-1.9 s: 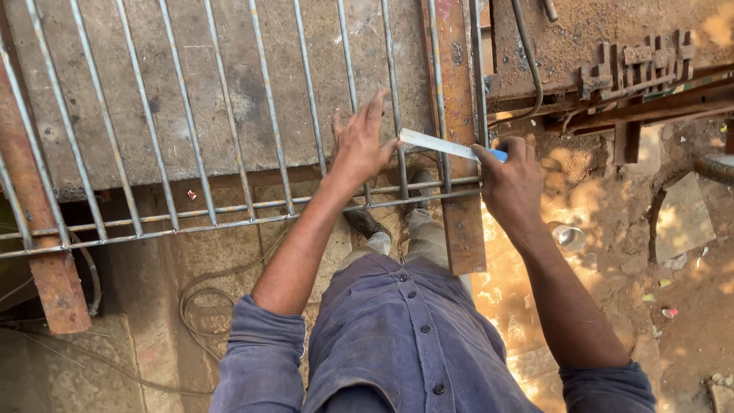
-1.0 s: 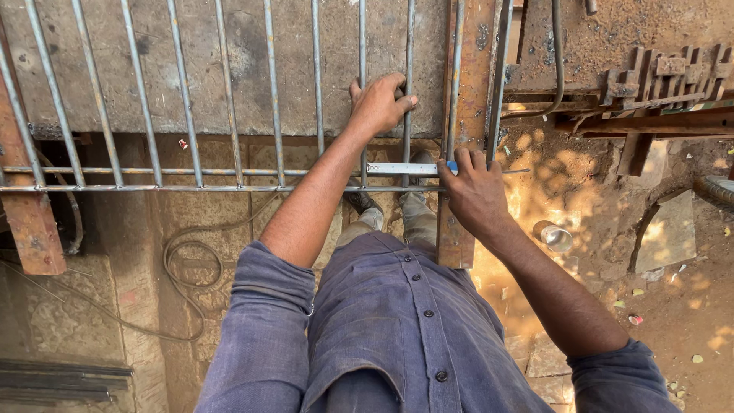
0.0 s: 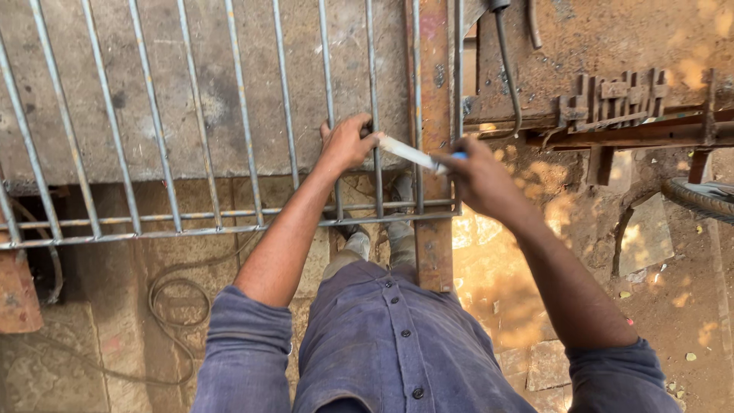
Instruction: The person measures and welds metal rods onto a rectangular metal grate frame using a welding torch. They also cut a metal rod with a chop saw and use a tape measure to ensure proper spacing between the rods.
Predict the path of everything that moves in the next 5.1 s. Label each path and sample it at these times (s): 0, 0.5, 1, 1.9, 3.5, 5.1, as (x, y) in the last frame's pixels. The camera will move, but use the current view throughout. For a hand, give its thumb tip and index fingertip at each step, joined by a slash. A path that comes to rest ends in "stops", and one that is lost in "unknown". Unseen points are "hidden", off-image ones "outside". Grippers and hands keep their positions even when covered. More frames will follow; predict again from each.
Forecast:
white and blue tape measure: (459, 158) outside outside stops
black and blue welding electrode holder: (499, 5) (499, 5) outside (526, 158) (454, 194) hidden
right hand: (446, 175)/(433, 158) (482, 0)/outside outside (553, 177)/(531, 147) (472, 208)/(449, 182) unknown

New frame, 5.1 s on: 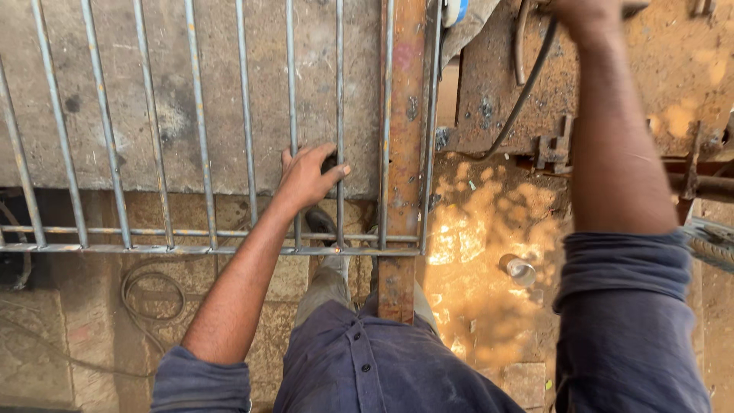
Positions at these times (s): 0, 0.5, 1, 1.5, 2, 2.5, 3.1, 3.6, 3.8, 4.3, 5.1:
white and blue tape measure: (454, 10) (454, 10) (460, 9) (440, 197) (497, 247) (448, 233) (442, 233) (492, 233) (485, 236) (504, 222) (533, 122)
left hand: (347, 169)/(333, 147) (346, 171)/(332, 152) (347, 168)/(330, 143) (397, 198)/(410, 173) (395, 185)/(388, 154) (400, 164)/(379, 158) (393, 162)/(378, 164) (393, 163)/(378, 166) (393, 163)/(377, 166) (392, 163)/(375, 165) (389, 167)/(372, 173)

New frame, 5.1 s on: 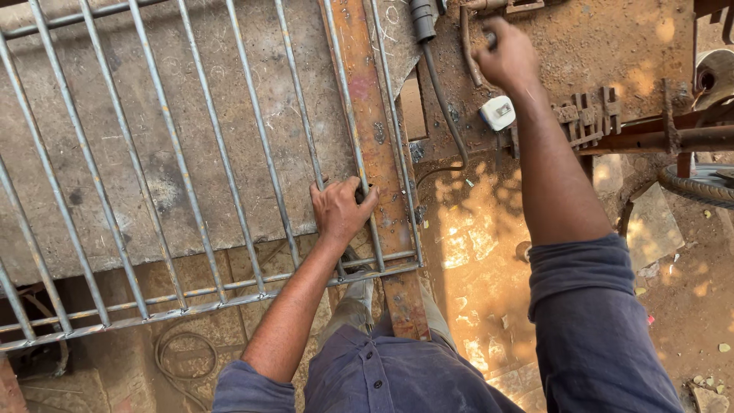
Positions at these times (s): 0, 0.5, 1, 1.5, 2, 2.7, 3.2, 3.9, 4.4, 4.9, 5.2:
black and blue welding electrode holder: (422, 16) (425, 6) (508, 149) (475, 275) (453, 270) (449, 269) (448, 269) (482, 246) (472, 115) outside outside
right hand: (474, 56)/(482, 31) (418, 12)/outside (521, 180)/(522, 153) (495, 291)/(476, 255) (469, 283)/(456, 255) (465, 281)/(448, 248) (467, 279)/(452, 248) (508, 249)/(491, 225) unknown

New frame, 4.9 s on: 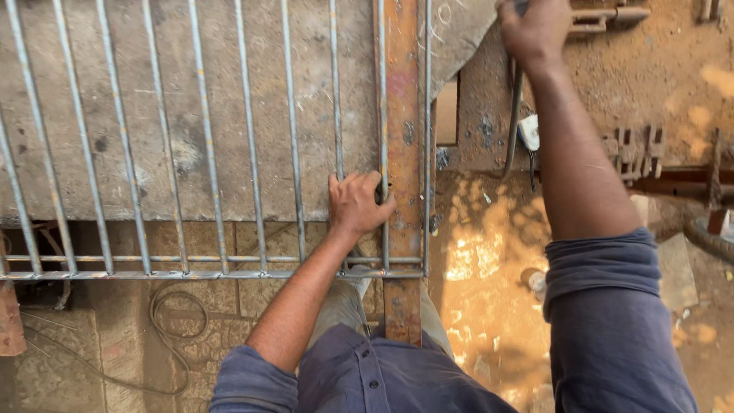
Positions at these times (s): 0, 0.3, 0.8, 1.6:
black and blue welding electrode holder: (522, 7) outside (421, 34) hidden
left hand: (390, 194)/(377, 189) (400, 190)/(379, 184) (308, 314)/(303, 278) (181, 385)/(178, 378)
right hand: (503, 3)/outside (469, 34)/outside (372, 189)/(368, 153) (208, 212)/(224, 186)

